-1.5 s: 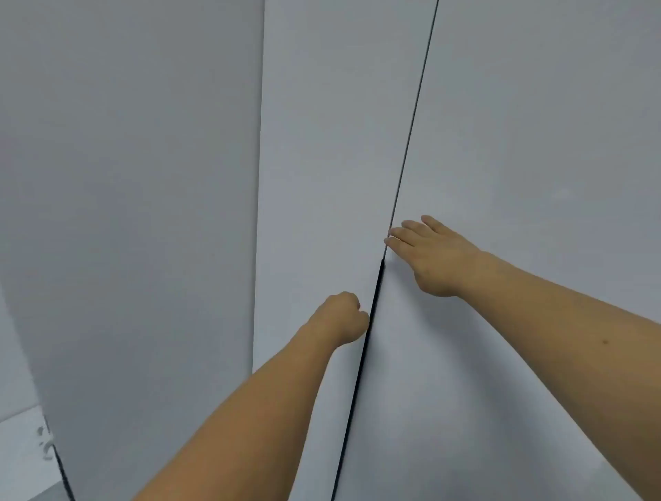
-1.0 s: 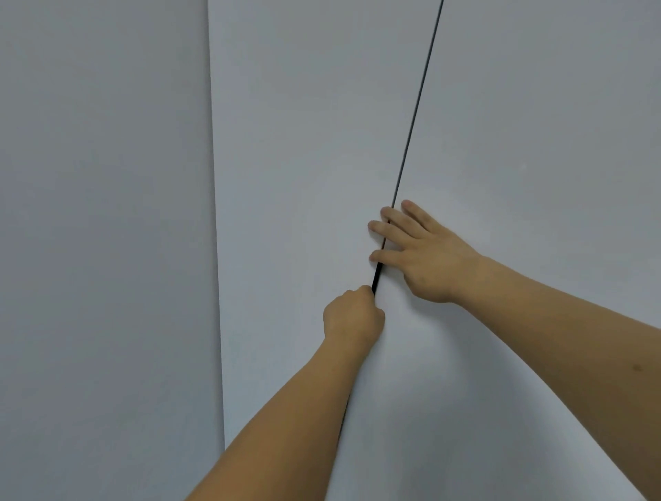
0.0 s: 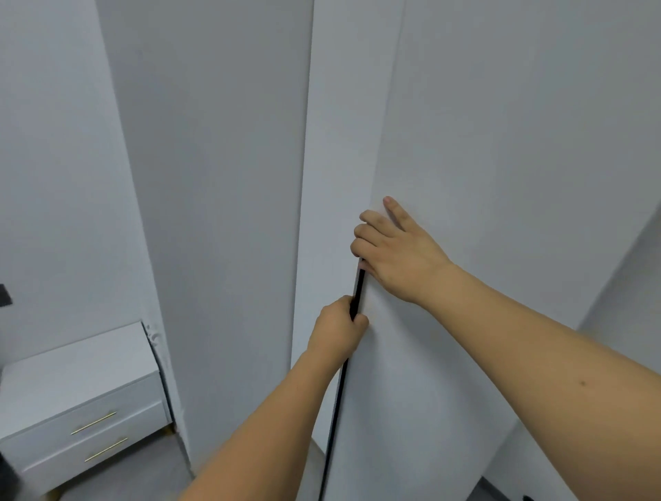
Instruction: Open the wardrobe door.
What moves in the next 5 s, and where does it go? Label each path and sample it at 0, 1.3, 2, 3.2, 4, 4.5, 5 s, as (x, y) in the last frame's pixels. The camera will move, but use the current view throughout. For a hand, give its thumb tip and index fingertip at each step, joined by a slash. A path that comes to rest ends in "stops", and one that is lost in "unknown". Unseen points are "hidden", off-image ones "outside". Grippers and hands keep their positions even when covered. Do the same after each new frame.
white wardrobe door with black handle: (485, 238) (605, 351) (587, 302) hidden hidden hidden hidden
plain white wardrobe door: (334, 207) (334, 207) (334, 207) (323, 181) (230, 178) (215, 183) (216, 185)
left hand: (357, 317)/(357, 321) outside/(438, 435) (293, 270)/(309, 241) (336, 271)/(355, 259) (218, 249)/(237, 248) (185, 227)/(205, 209) (184, 227)/(205, 211)
right hand: (361, 254)/(356, 241) (547, 400)/(514, 354) (366, 204)/(383, 189) (360, 150)/(358, 161) (228, 141)/(228, 112) (203, 147)/(204, 117) (220, 164)/(217, 135)

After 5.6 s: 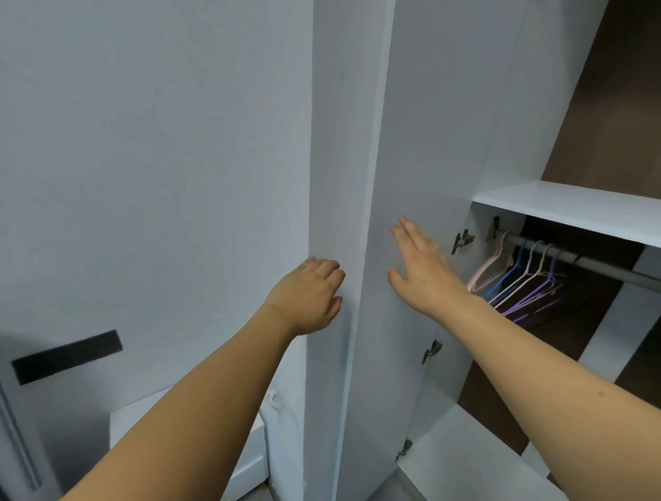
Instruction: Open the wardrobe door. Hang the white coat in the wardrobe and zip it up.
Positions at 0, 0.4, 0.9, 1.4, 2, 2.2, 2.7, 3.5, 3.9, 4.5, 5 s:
left hand: (341, 294)/(340, 273) (222, 403)/(205, 361) unknown
right hand: (393, 265)/(396, 221) (300, 363)/(293, 313) unknown

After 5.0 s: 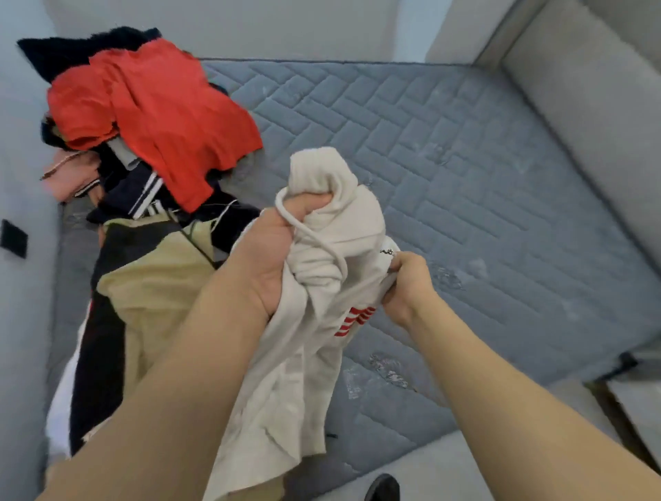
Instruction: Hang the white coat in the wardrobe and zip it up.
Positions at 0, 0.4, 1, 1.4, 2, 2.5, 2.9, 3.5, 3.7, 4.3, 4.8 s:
white hooded coat with red stripes: (315, 305) outside outside outside hidden hidden hidden hidden hidden hidden hidden
left hand: (336, 207)/(360, 214) outside unknown
right hand: (383, 274)/(390, 267) outside outside outside unknown

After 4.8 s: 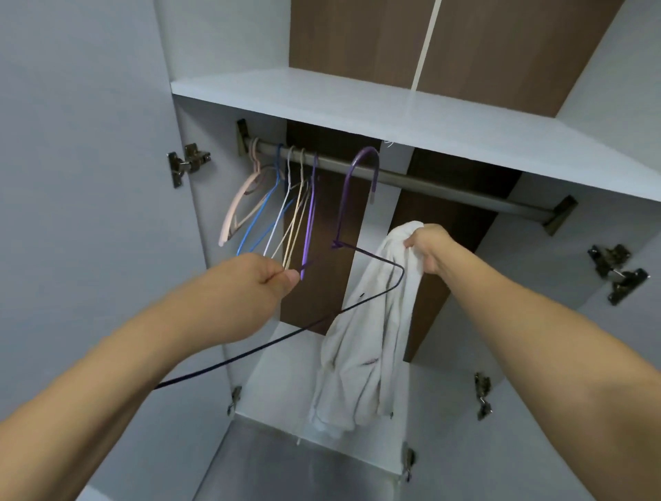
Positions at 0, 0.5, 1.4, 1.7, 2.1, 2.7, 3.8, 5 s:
white hooded coat with red stripes: (370, 336) (388, 342) (430, 348) (429, 328) (419, 324) (415, 324) (436, 307) (382, 343)
dark purple wire hanger: (325, 284) (349, 294) (387, 277) (400, 280) (398, 272) (404, 243) (409, 215) (418, 237)
left hand: (296, 267)/(259, 295) (319, 260)/(290, 294) (375, 250)/(351, 274) (389, 254)/(373, 275) (382, 270)/(369, 294) (346, 277)/(330, 256) (395, 364)/(386, 367) (367, 257)/(399, 245)
right hand: (405, 244)/(412, 235) (448, 252)/(441, 235) (484, 243)/(469, 235) (476, 233)/(462, 225) (458, 258)/(440, 240) (437, 227)/(433, 217) (458, 200)/(456, 180) (429, 239)/(421, 235)

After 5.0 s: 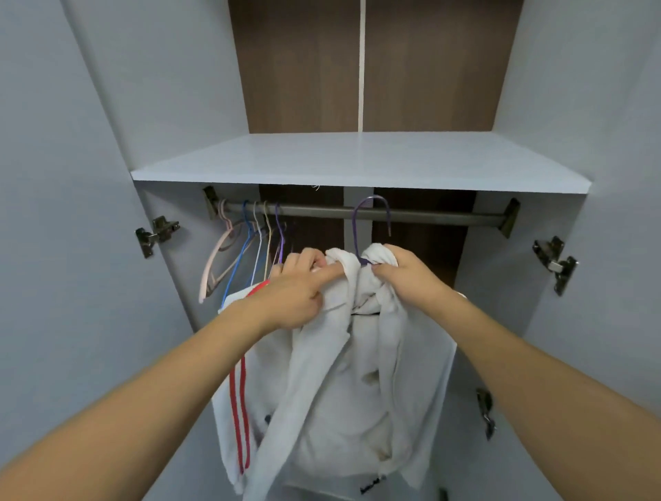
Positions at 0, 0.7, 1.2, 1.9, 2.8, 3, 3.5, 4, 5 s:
white hooded coat with red stripes: (341, 372) (356, 328) (377, 320) (379, 338) (367, 337) (365, 344) (364, 355) (364, 373) (361, 406)
dark purple wire hanger: (364, 263) (375, 234) (400, 242) (405, 252) hidden hidden hidden hidden hidden
left hand: (315, 290)/(342, 274) (348, 241)/(356, 236) (375, 260)/(380, 258) (392, 318)/(395, 292) (382, 414)/(384, 392) (386, 413)/(382, 410) (401, 407)/(398, 407) (401, 425)/(400, 425) (378, 448)/(376, 453)
right hand: (369, 263)/(361, 261) (410, 240)/(402, 236) (416, 259)/(419, 256) (422, 295)/(419, 291) (407, 383)/(409, 381) (406, 388)/(419, 381) (411, 400)/(413, 402) (421, 425)/(415, 424) (391, 464)/(391, 463)

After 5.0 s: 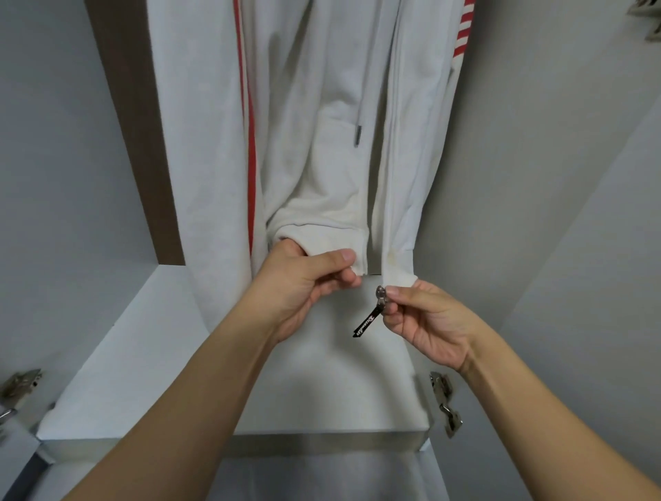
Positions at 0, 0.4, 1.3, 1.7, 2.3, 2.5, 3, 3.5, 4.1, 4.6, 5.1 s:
white hooded coat with red stripes: (305, 145) (313, 151) (309, 151) (307, 151) (316, 153) (317, 153) (328, 134) (328, 122) (328, 120) (325, 86) outside
left hand: (351, 257)/(351, 259) (356, 248)/(354, 247) (359, 248)/(349, 269) (354, 254)/(358, 275) (386, 294)/(345, 292) (366, 283)/(346, 296) (381, 236)/(368, 250) (392, 226)/(382, 240) (400, 199)/(389, 209) (433, 144)/(414, 155) outside
right hand: (381, 294)/(383, 289) (381, 275)/(377, 262) (378, 269)/(373, 261) (372, 265)/(368, 261) (378, 261)/(376, 260) (378, 263)/(374, 261) (393, 266)/(396, 264) (398, 266)/(413, 280) (414, 270)/(409, 277) (405, 199)/(406, 210) (401, 96)/(415, 110)

